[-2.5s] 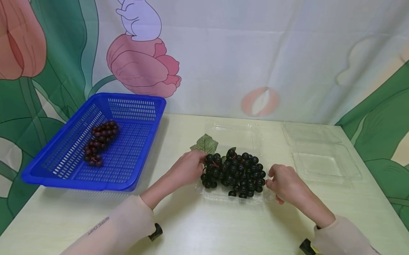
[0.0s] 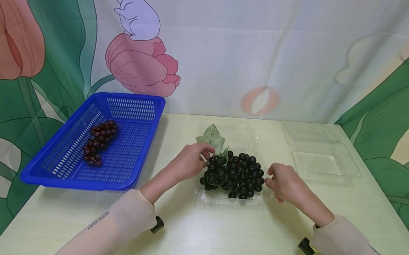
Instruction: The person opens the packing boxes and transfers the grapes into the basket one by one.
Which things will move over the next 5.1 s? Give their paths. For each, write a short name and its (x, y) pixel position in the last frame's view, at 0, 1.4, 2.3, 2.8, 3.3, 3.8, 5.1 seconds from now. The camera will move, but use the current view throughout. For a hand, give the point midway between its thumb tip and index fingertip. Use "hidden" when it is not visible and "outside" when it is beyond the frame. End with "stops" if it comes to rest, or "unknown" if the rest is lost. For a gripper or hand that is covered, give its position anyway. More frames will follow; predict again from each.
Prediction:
black grape bunch with green leaves: (232, 173) (232, 173) (232, 174) (233, 173) (237, 172) (241, 169) (242, 156)
left hand: (204, 155) (198, 161) (205, 160) (211, 156) (219, 150) (226, 145) (237, 128)

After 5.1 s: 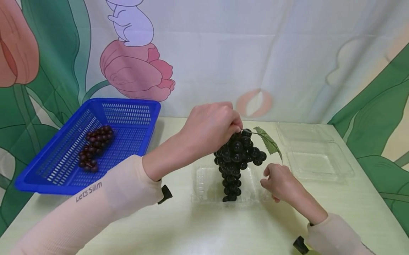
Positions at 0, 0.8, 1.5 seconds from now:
black grape bunch with green leaves: (236, 157) (236, 146) (231, 136)
left hand: (230, 130) (232, 115) (226, 105)

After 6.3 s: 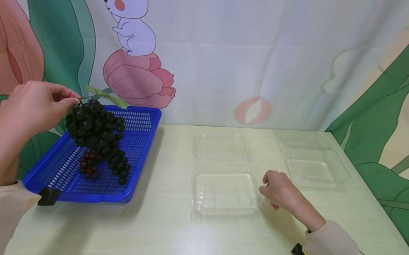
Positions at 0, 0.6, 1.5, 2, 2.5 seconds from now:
black grape bunch with green leaves: (100, 134) (94, 142) (91, 157) (98, 157) (106, 154)
left hand: (84, 103) (79, 111) (80, 131) (90, 134) (102, 133)

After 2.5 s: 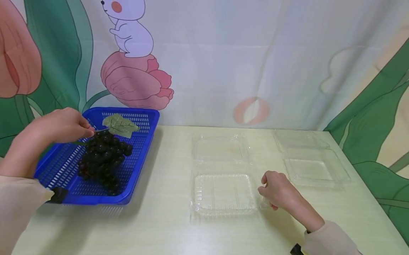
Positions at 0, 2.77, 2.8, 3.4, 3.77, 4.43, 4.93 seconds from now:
black grape bunch with green leaves: (104, 156) (114, 152) (114, 152) (115, 152) (116, 152) (118, 153) hidden
left hand: (100, 135) (115, 130) (115, 130) (116, 128) (122, 130) (124, 131) unknown

